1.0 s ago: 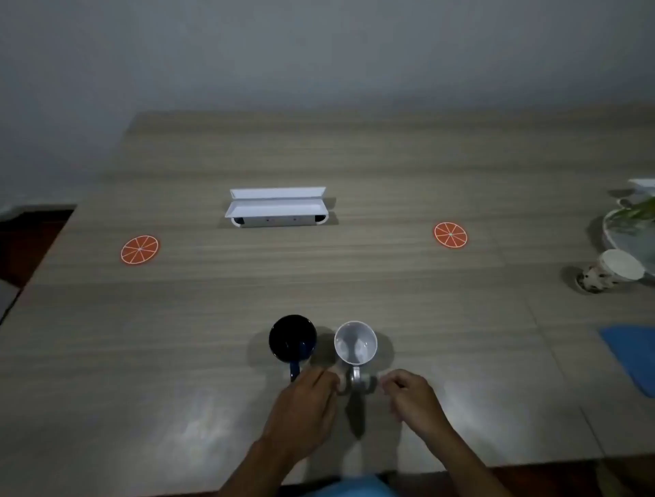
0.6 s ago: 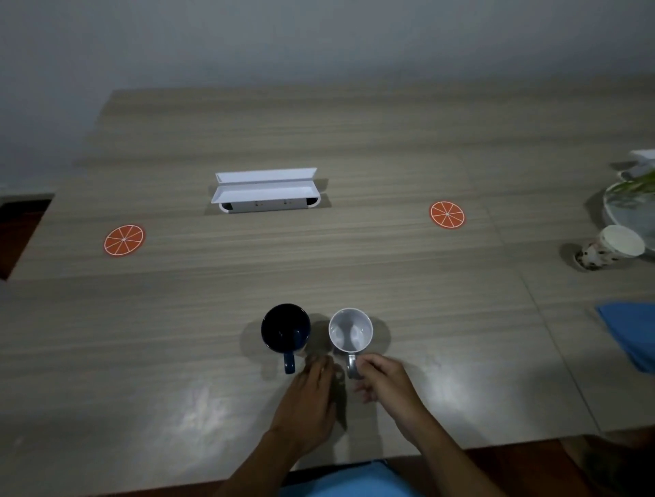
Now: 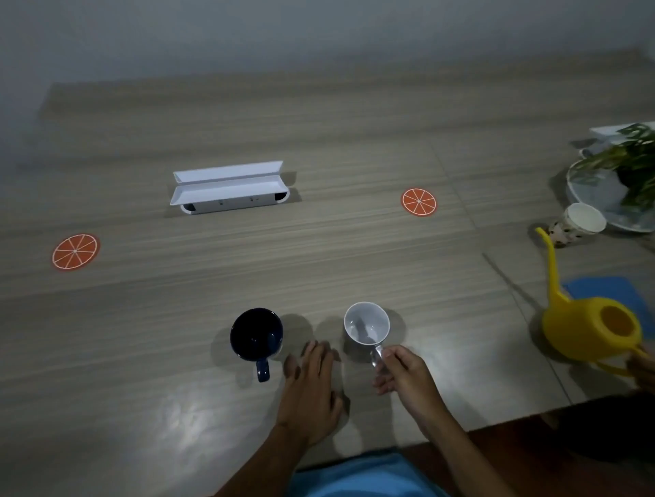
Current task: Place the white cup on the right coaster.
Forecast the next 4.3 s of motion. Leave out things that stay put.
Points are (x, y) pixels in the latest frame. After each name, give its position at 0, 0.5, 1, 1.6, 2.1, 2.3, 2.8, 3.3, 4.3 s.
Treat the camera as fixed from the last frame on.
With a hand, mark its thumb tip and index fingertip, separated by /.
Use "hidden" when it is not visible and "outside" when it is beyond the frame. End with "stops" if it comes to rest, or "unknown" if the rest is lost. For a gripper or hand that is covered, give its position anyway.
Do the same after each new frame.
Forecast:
white mug: (366, 327) (416, 293) (411, 250) (426, 188) (427, 184) (428, 185) stops
left hand: (334, 395)/(329, 354) (367, 289)/(344, 264) (364, 283)/(339, 256) stops
right hand: (383, 354)/(376, 366) (423, 321)/(417, 330) (414, 271)/(406, 272) (430, 200)/(425, 206) (432, 198)/(427, 201) stops

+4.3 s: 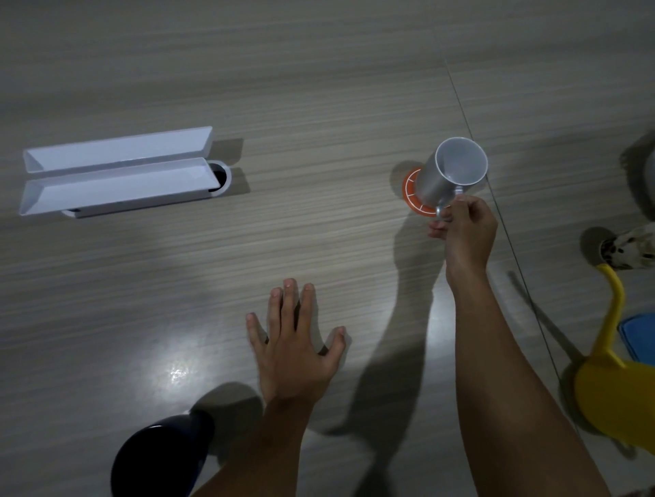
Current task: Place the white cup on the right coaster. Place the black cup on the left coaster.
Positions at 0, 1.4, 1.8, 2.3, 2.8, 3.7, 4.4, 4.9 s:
black mug: (162, 457) (162, 457) (161, 466) (140, 463) outside outside outside outside
left hand: (336, 329)/(304, 288) outside outside outside outside outside outside outside
right hand: (458, 203)/(449, 210) (278, 480)/(305, 413) (268, 479)/(296, 419) (233, 490)/(263, 429) (51, 487)/(90, 412) (15, 425)/(46, 363) stops

